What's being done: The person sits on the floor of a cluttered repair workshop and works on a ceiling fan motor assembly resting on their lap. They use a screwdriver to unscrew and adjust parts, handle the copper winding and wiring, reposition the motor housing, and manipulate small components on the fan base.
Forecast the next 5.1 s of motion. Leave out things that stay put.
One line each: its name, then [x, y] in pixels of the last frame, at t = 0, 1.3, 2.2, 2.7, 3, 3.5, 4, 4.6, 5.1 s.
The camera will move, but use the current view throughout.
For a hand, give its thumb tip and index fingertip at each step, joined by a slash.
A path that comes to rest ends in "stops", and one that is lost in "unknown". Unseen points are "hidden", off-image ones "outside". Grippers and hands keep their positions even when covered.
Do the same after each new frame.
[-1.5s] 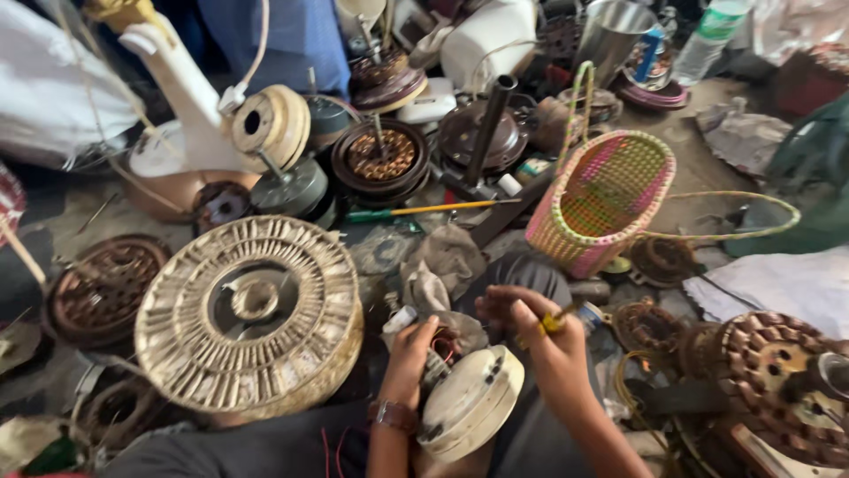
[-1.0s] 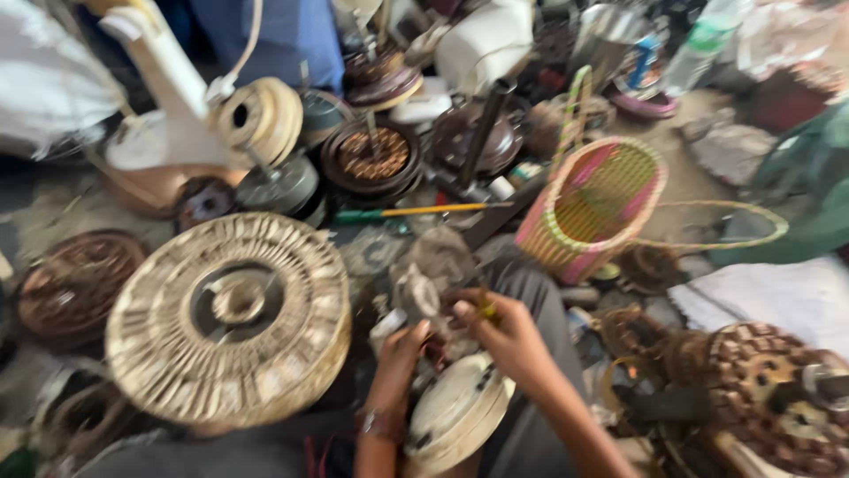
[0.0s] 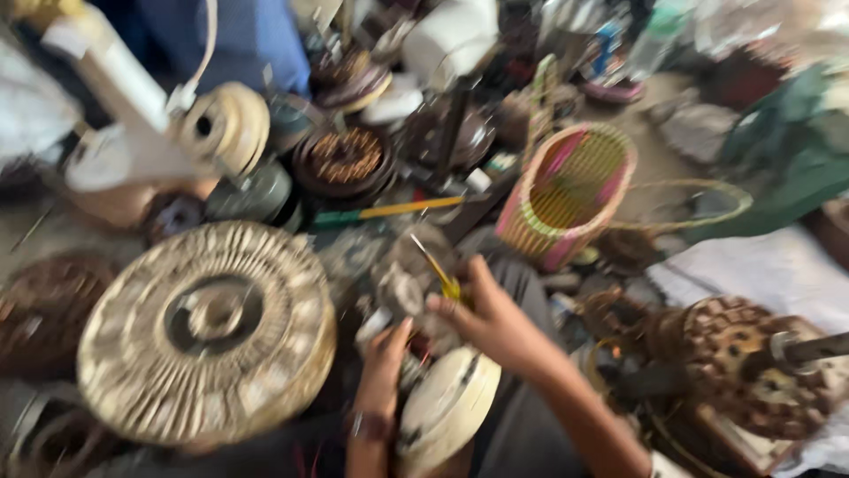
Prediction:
cream round fan motor: [448, 405] [378, 413] [368, 450] [365, 451] [368, 449] [374, 445] [373, 454] [366, 467] [373, 460]
small yellow-handled screwdriver: [444, 280] [400, 371] [333, 424] [337, 422] [330, 429] [331, 427] [332, 427] [333, 427] [342, 420]
left hand: [411, 312]/[430, 331] [351, 327]/[373, 343] [343, 355]/[366, 370] [338, 357]/[361, 371] [340, 358]/[362, 370] [344, 354]/[365, 365] [348, 346]/[367, 353] [339, 359]/[363, 371] [346, 355]/[365, 365]
right hand: [428, 298]/[444, 286] [394, 380]/[407, 352] [341, 435]/[341, 413] [339, 433]/[336, 406] [344, 447]/[321, 427] [343, 441]/[319, 427] [341, 426]/[333, 405] [340, 434]/[338, 413] [341, 436]/[341, 413]

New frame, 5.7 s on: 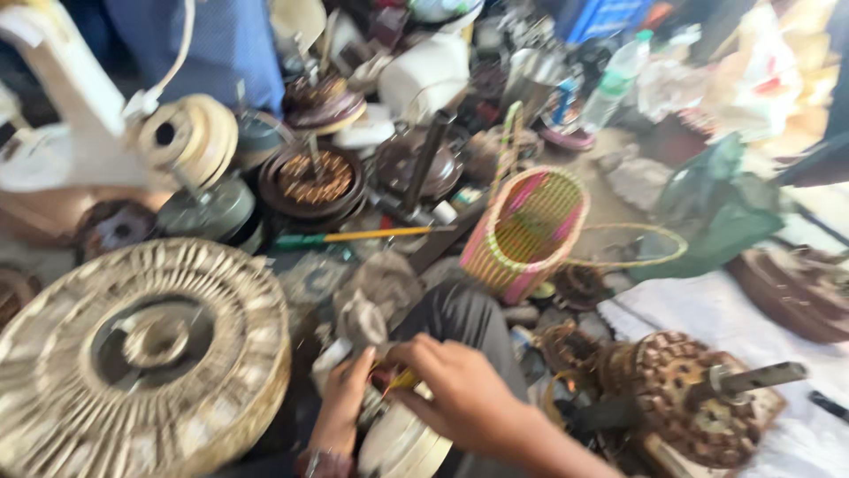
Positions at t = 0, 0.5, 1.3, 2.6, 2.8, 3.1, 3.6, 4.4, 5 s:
cream round fan motor: [405, 442] [398, 444] hidden [383, 433] [383, 436] [397, 447] [409, 460] [417, 436] [426, 417]
small yellow-handled screwdriver: [402, 380] [414, 410] hidden [418, 398] [420, 401] [418, 413] [415, 434] [404, 404] [417, 324]
left hand: [376, 331]/[396, 349] [382, 344]/[403, 354] [423, 314]/[419, 301] [390, 335]/[410, 348] [385, 341]/[407, 352] [381, 350]/[403, 361] [380, 361]/[400, 375] [364, 346]/[388, 367] [373, 311]/[397, 314]
right hand: [392, 398]/[390, 361] [417, 427]/[410, 403] [434, 355]/[426, 345] [418, 418]/[413, 384] [425, 429]/[418, 394] [424, 435]/[414, 417] [428, 446]/[406, 414] [394, 413]/[391, 376] [401, 343]/[406, 338]

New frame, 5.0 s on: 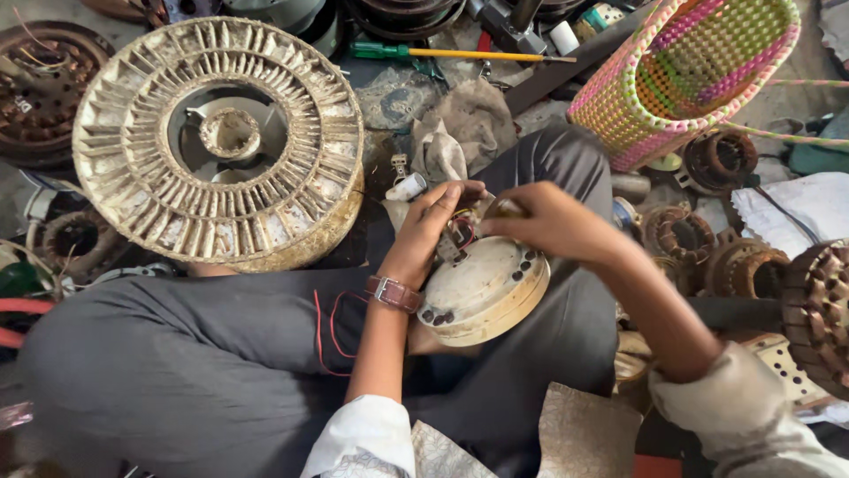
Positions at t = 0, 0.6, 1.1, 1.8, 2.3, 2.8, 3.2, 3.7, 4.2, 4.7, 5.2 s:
cream round fan motor: [483, 288] [480, 284] [487, 286] [495, 282] [498, 288] [498, 288] [498, 288] [491, 297] [470, 276] [466, 283] [475, 323]
small yellow-handled screwdriver: [505, 208] [480, 192] [513, 194] [528, 192] [586, 178] [504, 181] [475, 149] [444, 167] [421, 224] [412, 244] [460, 240]
white cylindrical capacitor: [406, 189] [406, 189] [406, 189] [406, 189] [412, 138] [469, 198] [465, 181] [446, 204] [430, 257] [436, 254] [441, 250]
left hand: [454, 183]/[482, 191] [445, 166]/[472, 172] [457, 184]/[472, 188] [396, 177]/[391, 171] [441, 118]/[416, 125] [510, 155]/[474, 143] [387, 188]/[390, 187] [430, 240]/[432, 219] [438, 203]/[445, 205] [444, 208]/[450, 215] [449, 315]/[450, 282]
right hand: [482, 228]/[488, 222] [464, 220]/[463, 210] [484, 216]/[493, 194] [514, 194]/[518, 180] [570, 173]/[569, 160] [480, 213]/[473, 172] [464, 180]/[455, 145] [446, 198]/[430, 164] [435, 252]/[409, 228] [427, 272]/[407, 248] [439, 271]/[446, 255]

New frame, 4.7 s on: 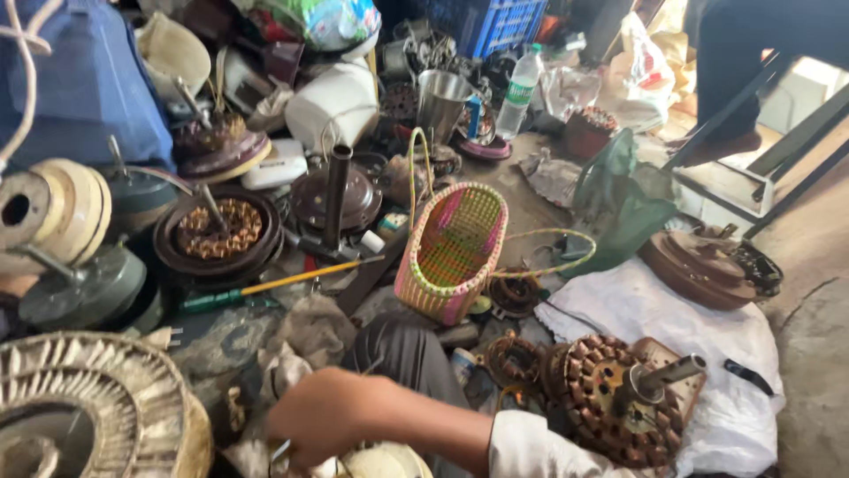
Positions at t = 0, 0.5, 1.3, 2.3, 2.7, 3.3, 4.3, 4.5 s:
cream round fan motor: [382, 465] outside outside outside outside outside outside outside
small yellow-handled screwdriver: [281, 450] [327, 424] hidden [403, 415] [357, 401] [401, 396] [396, 421] [394, 425]
white cylindrical capacitor: [325, 447] [330, 439] [353, 444] [345, 428] [352, 425] [333, 430] hidden hidden
left hand: [313, 398]/[324, 401] outside/[330, 472] outside outside outside outside [352, 434]/[341, 426] [345, 430]/[335, 412]
right hand: [304, 473]/[279, 457] [313, 466]/[321, 446] [340, 447]/[347, 452] [368, 400]/[364, 392] [313, 405]/[319, 404] [372, 414]/[370, 408] [371, 428]/[378, 411] [373, 426]/[376, 413]

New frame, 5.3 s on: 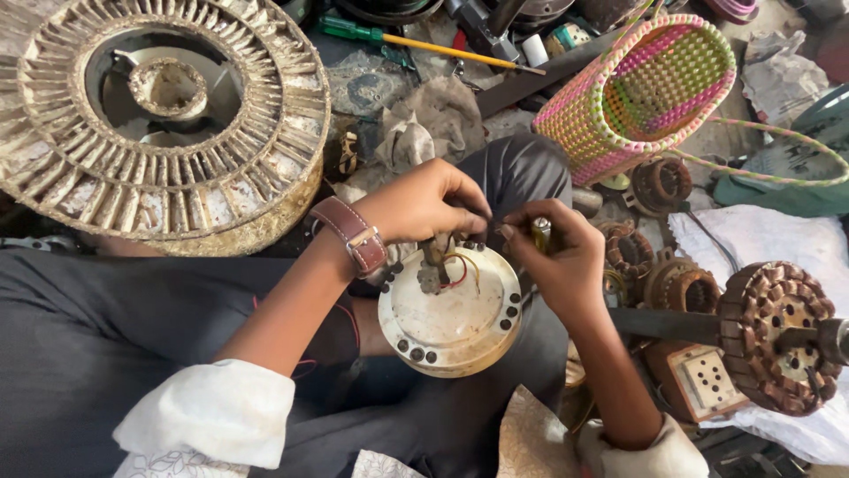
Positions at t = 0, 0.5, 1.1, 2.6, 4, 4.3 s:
cream round fan motor: [450, 309] [447, 304] [451, 301] [440, 278] [436, 292] [442, 290]
small yellow-handled screwdriver: [541, 235] [532, 235] [527, 251] [525, 203] [517, 263] [521, 232]
left hand: [489, 233]/[496, 222] [481, 223]/[481, 221] [480, 216]/[480, 209] [468, 199]/[469, 197] [464, 213]/[462, 201] [468, 211]/[468, 201]
right hand: [508, 233]/[516, 219] [502, 229]/[510, 218] [502, 207]/[500, 207] [487, 194]/[485, 189] [490, 216]/[483, 217] [489, 222]/[496, 202]

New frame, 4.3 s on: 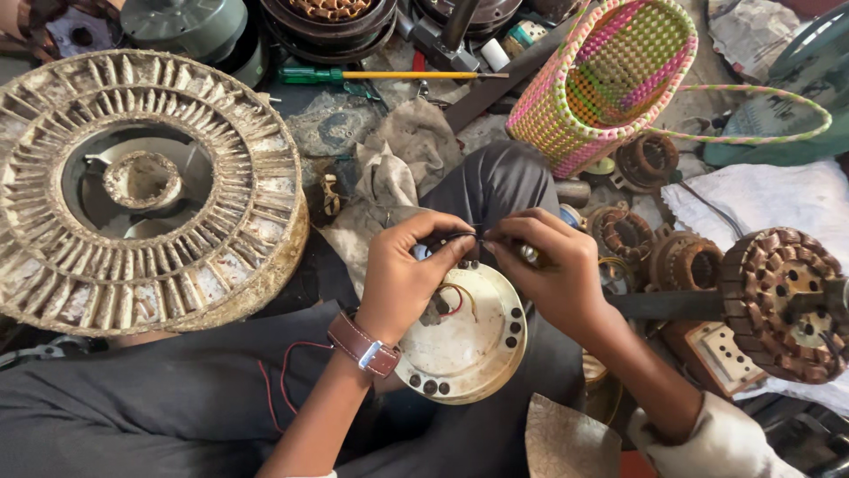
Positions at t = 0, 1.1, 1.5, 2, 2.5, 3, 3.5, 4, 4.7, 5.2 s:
cream round fan motor: [460, 333] [452, 340] [447, 347] [446, 357] [465, 359] [480, 351] [479, 350] [515, 332] [515, 343] [530, 340]
small yellow-handled screwdriver: [528, 255] [506, 266] [527, 264] [507, 253] [563, 264] [523, 258] [510, 260] [530, 235] [539, 281] [549, 295]
white cylindrical capacitor: [422, 250] [421, 256] [413, 262] [419, 270] [425, 279] [434, 279] [431, 285] [469, 266] [483, 277] [508, 273]
left hand: [470, 245]/[469, 234] [468, 253]/[467, 233] [461, 259]/[459, 243] [462, 262]/[460, 243] [415, 280]/[397, 265] [484, 306]/[430, 283] [504, 328]/[453, 313] [521, 340]/[498, 281] [474, 328]/[456, 300] [491, 321]/[471, 295]
right hand: [494, 249]/[497, 230] [487, 251]/[491, 238] [490, 264]/[492, 251] [483, 249]/[483, 245] [516, 249]/[503, 229] [483, 281]/[461, 258] [474, 292]/[458, 278] [493, 266]/[473, 257] [510, 309]/[496, 295] [526, 312]/[516, 300]

